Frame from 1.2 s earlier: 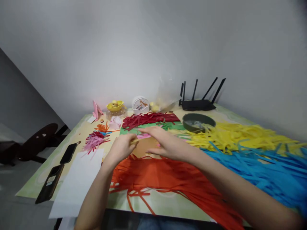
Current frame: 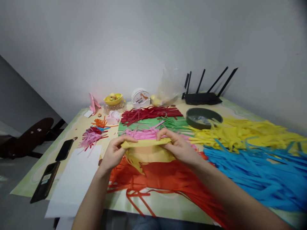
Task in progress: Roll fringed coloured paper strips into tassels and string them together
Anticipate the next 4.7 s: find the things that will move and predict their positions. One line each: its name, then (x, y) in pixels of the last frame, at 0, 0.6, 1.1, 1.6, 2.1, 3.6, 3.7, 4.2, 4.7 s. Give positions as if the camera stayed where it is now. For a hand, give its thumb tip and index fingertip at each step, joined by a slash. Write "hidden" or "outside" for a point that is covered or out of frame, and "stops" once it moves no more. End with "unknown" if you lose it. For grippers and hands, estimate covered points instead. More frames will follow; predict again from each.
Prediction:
yellow fringed paper strip: (146, 149) (141, 154) (143, 154) (142, 153) (150, 153) (152, 158) (151, 158) (154, 156) (153, 156)
left hand: (131, 145)/(134, 145) (125, 147)/(131, 150) (124, 147)/(130, 150) (126, 161)/(134, 159) (144, 153)/(139, 158) (130, 161)/(134, 165) (136, 160)/(131, 165) (139, 157)/(135, 158) (136, 157)/(140, 157)
right hand: (157, 143)/(158, 142) (150, 148)/(152, 145) (165, 124)/(150, 126) (153, 148)/(165, 150) (157, 154)/(159, 152) (176, 160)/(170, 164) (172, 160)/(172, 165) (169, 156)/(169, 155) (172, 157)/(165, 157)

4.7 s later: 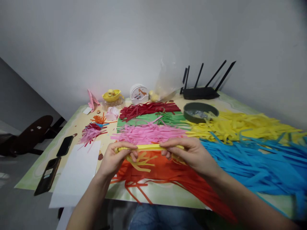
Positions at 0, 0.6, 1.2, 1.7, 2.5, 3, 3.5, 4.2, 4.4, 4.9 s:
yellow fringed paper strip: (149, 148) (149, 150) (150, 149) (150, 155) (149, 142) (150, 136) (137, 136) (138, 137) (139, 137) (144, 142)
left hand: (132, 149)/(136, 149) (134, 151)/(137, 147) (134, 153)/(138, 153) (142, 155)/(146, 153) (140, 141)/(146, 139) (141, 125)/(141, 125) (128, 124)/(126, 126) (132, 125)/(130, 127) (134, 125)/(134, 126) (144, 132)/(145, 133)
right hand: (166, 148)/(160, 148) (166, 150)/(159, 143) (165, 152)/(161, 153) (167, 154)/(156, 161) (147, 143)/(148, 148) (143, 127)/(140, 125) (193, 106)/(195, 104) (193, 109)/(195, 107) (195, 105)/(198, 104) (149, 131)/(146, 135)

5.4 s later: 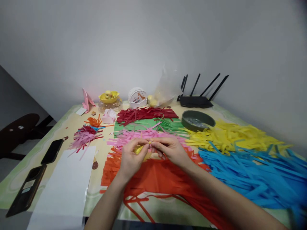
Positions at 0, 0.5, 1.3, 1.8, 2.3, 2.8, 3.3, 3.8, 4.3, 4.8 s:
yellow fringed paper strip: (142, 151) (144, 156) (146, 157) (147, 156) (151, 157) (151, 157) (115, 145) (81, 139) (86, 140) (86, 140)
left hand: (148, 145)/(149, 146) (150, 146)/(151, 147) (149, 145)/(150, 146) (148, 145)/(147, 146) (151, 145)/(145, 143) (149, 143)/(144, 144) (104, 137)/(104, 131) (98, 142)/(100, 141) (137, 144)/(138, 144) (117, 135)/(120, 130)
right hand: (151, 144)/(148, 148) (153, 144)/(150, 143) (151, 144)/(152, 144) (151, 143)/(151, 143) (153, 141)/(152, 144) (156, 137)/(155, 140) (164, 141)/(160, 131) (163, 141)/(160, 143) (156, 145)/(152, 138) (160, 131)/(158, 130)

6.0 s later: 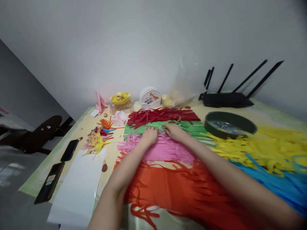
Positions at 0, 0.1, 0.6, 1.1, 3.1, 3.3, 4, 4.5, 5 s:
left hand: (156, 132)/(158, 130) (154, 133)/(157, 133) (159, 137)/(165, 136) (157, 133)/(160, 134) (162, 129)/(158, 130) (162, 129)/(158, 128) (161, 126)/(158, 126) (160, 126)/(157, 126) (159, 124)/(158, 124)
right hand: (166, 128)/(163, 126) (168, 130)/(167, 130) (163, 127)/(158, 126) (166, 132)/(168, 130) (168, 132)/(169, 130) (168, 132)/(169, 130) (168, 128)/(166, 128) (167, 130)/(165, 127) (161, 133)/(159, 131)

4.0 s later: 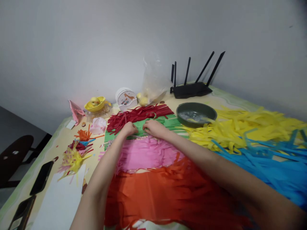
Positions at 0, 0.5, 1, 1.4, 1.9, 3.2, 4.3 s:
green fringed paper strip: (140, 128) (139, 129) (141, 127) (136, 118) (73, 105) (118, 200) outside
left hand: (139, 130)/(137, 129) (139, 129)/(137, 130) (138, 127)/(137, 127) (124, 118)/(126, 117) (50, 102)/(51, 102) (108, 190)/(113, 161) (103, 211)/(104, 208)
right hand: (145, 130)/(144, 130) (145, 132)/(143, 130) (139, 137)/(138, 135) (138, 138)/(139, 134) (139, 127)/(140, 124) (149, 176)/(148, 178) (161, 209)/(150, 199)

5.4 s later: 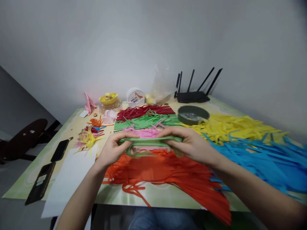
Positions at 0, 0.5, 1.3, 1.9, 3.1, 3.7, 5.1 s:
green fringed paper strip: (148, 142) (150, 144) (152, 148) (151, 149) (153, 149) (147, 150) (159, 148)
left hand: (134, 142)/(137, 141) (129, 151)/(137, 149) (146, 151)/(145, 154) (139, 152)/(144, 153) (149, 151)/(151, 157) (140, 152)/(143, 157) (142, 140)/(147, 137)
right hand: (163, 140)/(158, 140) (168, 145)/(167, 149) (163, 148)/(156, 144) (165, 149)/(159, 151) (155, 152)/(152, 150) (159, 154)/(149, 156) (149, 142)/(145, 143)

